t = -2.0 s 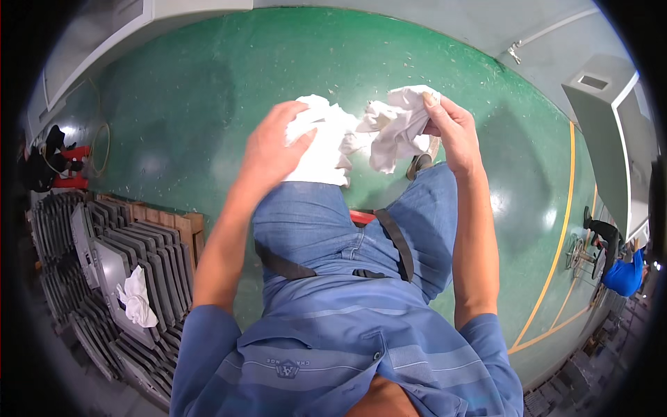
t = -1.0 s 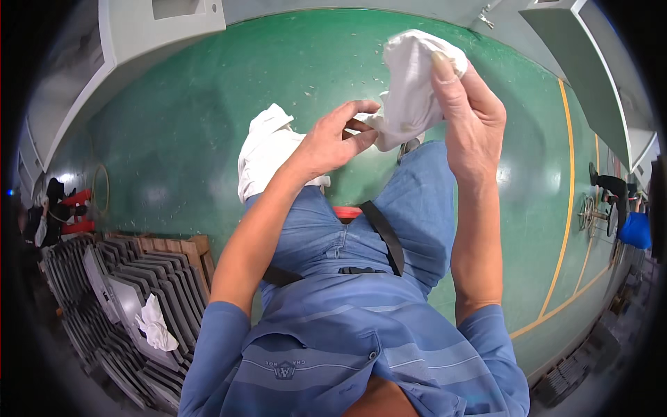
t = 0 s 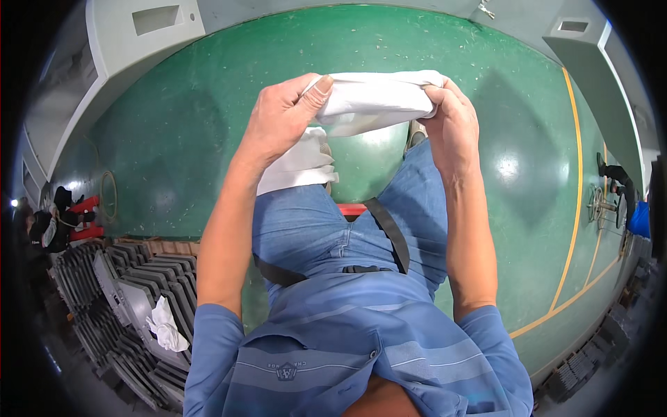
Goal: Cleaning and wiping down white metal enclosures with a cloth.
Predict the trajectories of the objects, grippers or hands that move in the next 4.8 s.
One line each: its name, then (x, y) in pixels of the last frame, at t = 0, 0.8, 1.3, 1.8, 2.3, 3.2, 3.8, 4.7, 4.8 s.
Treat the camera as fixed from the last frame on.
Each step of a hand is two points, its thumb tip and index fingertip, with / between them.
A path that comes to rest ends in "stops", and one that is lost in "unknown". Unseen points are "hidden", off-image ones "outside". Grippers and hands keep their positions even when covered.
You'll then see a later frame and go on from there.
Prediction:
white cloth: (375, 100) (364, 108) (413, 184) (435, 200) (435, 196) (370, 179) (361, 165) (250, 144) (251, 145)
white cloth: (299, 164) (299, 164) (299, 164) (299, 164) (299, 164) (280, 160) (262, 155) (218, 178) (216, 179)
left hand: (333, 81)/(329, 98) (309, 79)/(304, 86) (416, 272)/(419, 268) (440, 275)/(441, 271) (439, 271)/(439, 268) (293, 144)/(278, 131) (207, 127)/(210, 134) (230, 136)/(234, 137) (233, 136)/(237, 136)
right hand: (431, 88)/(417, 80) (421, 76)/(409, 74) (489, 146)/(490, 152) (522, 170)/(520, 178) (520, 169)/(515, 176) (393, 139)/(385, 142) (375, 137)/(360, 134) (247, 130)/(250, 125) (246, 127)/(249, 123)

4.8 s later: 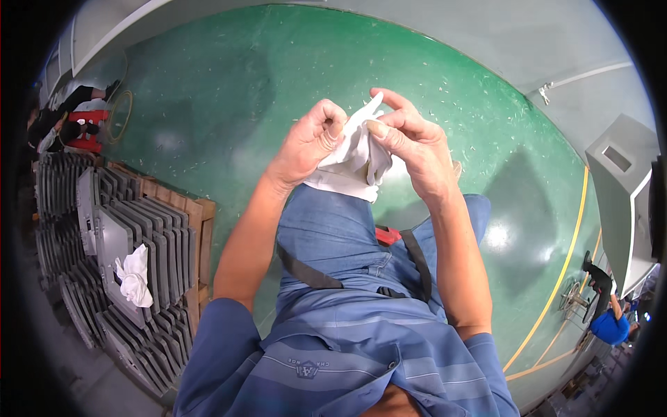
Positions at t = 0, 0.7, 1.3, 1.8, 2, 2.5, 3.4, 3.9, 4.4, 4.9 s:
white cloth: (367, 148) (448, 170) (524, 218) (517, 205) (507, 190) (478, 96) (466, 104) (352, 209) (416, 122) (456, 97)
white cloth: (338, 170) (426, 252) hidden hidden hidden hidden hidden hidden hidden hidden
left hand: (341, 127)/(341, 128) (441, 175)/(442, 110) (504, 202)/(521, 169) (469, 170)/(463, 157) (462, 143)/(441, 129) (455, 18)/(444, 9) (434, 35)/(430, 31) (328, 165)/(328, 159) (377, 144)/(373, 135) (389, 77)/(385, 76)
right hand: (376, 130)/(371, 125) (466, 109)/(460, 98) (603, 209)/(592, 190) (610, 218)/(611, 206) (609, 191)/(604, 180) (574, 89)/(574, 87) (504, 60)/(501, 59) (399, 183)/(397, 180) (447, 139)/(449, 131) (437, 50)/(448, 36)

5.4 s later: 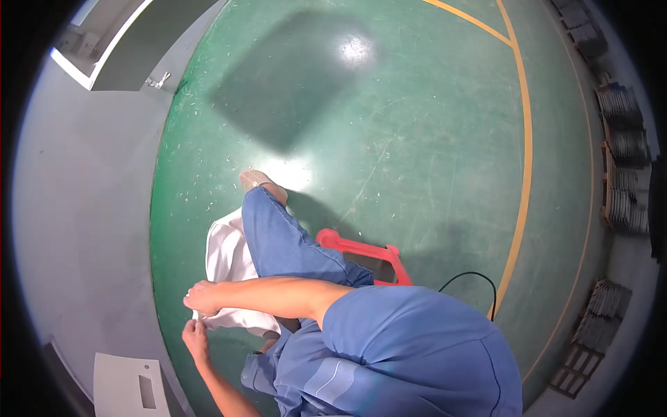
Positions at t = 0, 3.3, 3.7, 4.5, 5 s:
white cloth: (235, 266) (442, 251) (244, 199) (184, 357) (195, 351)
left hand: (197, 321)/(200, 327) (197, 317)/(198, 317) (204, 315)/(198, 307) (183, 361)/(180, 339) (189, 361)/(181, 339)
right hand: (201, 309)/(198, 304) (447, 204)/(448, 201) (263, 209)/(260, 200) (161, 358)/(174, 354) (157, 333)/(162, 329)

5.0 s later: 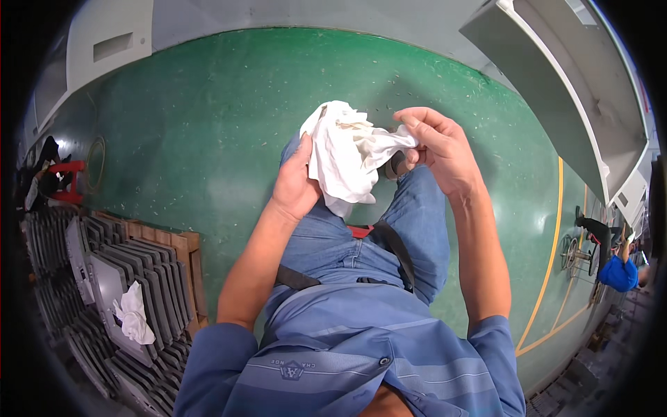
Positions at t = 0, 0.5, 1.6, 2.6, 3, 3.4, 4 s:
white cloth: (346, 156) (336, 166) (339, 100) (419, 112) (419, 135) (441, 131) (325, 108)
left hand: (307, 131)/(338, 121) (304, 138)/(336, 127) (301, 121)/(311, 93) (294, 95)/(300, 86) (364, 113)/(375, 107) (435, 100)/(418, 97) (286, 41)/(274, 41)
right hand: (409, 119)/(398, 119) (366, 148)/(372, 139) (414, 66)/(443, 57) (527, 64)/(525, 51) (506, 71)/(500, 63) (484, 84)/(482, 74) (403, 82)/(413, 74)

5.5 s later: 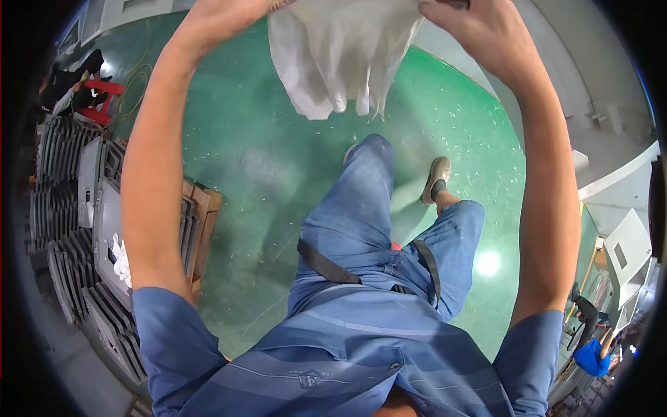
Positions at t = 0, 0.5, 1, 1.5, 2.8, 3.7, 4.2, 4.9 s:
white cloth: (339, 52) (364, 203) (359, 228) (347, 228) (341, 224) (391, 231) (522, 234) (584, 252)
left hand: outside/(272, 4) (344, 289)/(344, 281) (342, 307)/(338, 296) (332, 299)/(330, 286) (334, 290)/(342, 254) (365, 210)/(376, 198) (574, 199)/(566, 200) (536, 265)/(570, 197)
right hand: (431, 14)/(438, 13) (421, 290)/(417, 280) (430, 297)/(426, 290) (419, 298)/(402, 284) (376, 288)/(376, 255) (429, 232)/(429, 218) (538, 234)/(551, 201) (633, 240)/(628, 230)

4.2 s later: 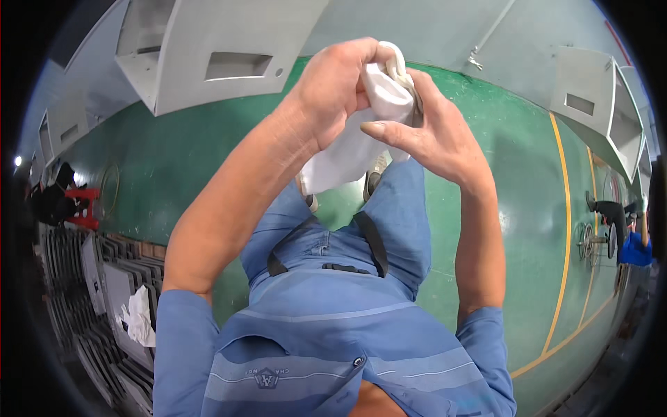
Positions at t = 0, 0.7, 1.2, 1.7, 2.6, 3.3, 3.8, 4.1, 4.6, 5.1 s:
white cloth: (370, 125) (469, 94) (484, 92) (468, 63) (417, 116) (426, 125) (408, 132) (395, 122) (333, 123) (161, 53)
left hand: (384, 52)/(399, 65) (416, 145)/(419, 63) (420, 92)/(416, 78) (438, 109)/(436, 98) (403, 113)/(420, 113) (402, 137)/(428, 134) (394, 146)/(379, 100) (388, 114)/(384, 107) (105, 111)/(103, 107) (86, 94)/(102, 94)
right hand: (384, 113)/(397, 81) (518, 29)/(505, 30) outside outside (465, 122)/(465, 74) (416, 119)/(405, 109) (421, 110)/(408, 105) (419, 117)/(402, 111) (334, 135)/(329, 124) (159, 72)/(165, 41)

